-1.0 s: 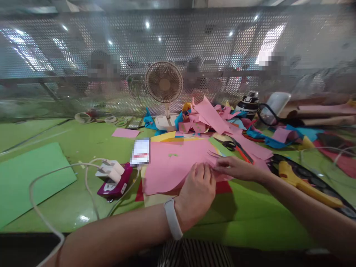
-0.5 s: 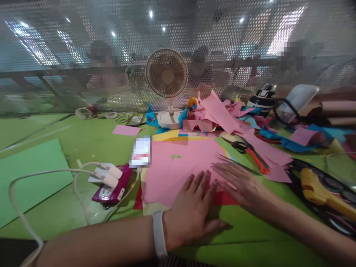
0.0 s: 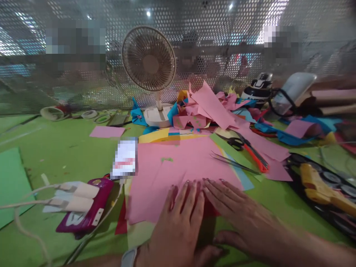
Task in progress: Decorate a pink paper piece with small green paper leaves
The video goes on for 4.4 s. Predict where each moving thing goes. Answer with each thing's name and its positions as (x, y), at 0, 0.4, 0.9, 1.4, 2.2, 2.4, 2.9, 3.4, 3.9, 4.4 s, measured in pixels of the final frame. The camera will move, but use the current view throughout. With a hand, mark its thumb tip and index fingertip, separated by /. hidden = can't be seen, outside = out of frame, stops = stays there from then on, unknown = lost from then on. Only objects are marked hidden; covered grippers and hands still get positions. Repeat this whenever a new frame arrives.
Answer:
left hand: (217, 251)/(208, 195) (211, 238)/(201, 189) (205, 234)/(200, 189) (200, 226)/(200, 190) (197, 220)/(201, 189) (197, 222)/(201, 190) (199, 220)/(206, 191) (194, 212)/(206, 190) (192, 212)/(205, 189) (190, 211)/(203, 188)
right hand: (218, 238)/(206, 192) (214, 229)/(204, 191) (213, 227)/(204, 188) (211, 225)/(210, 183) (211, 220)/(214, 180) (211, 219)/(213, 179) (211, 218)/(213, 179) (212, 216)/(214, 182) (213, 218)/(216, 182) (213, 214)/(216, 182)

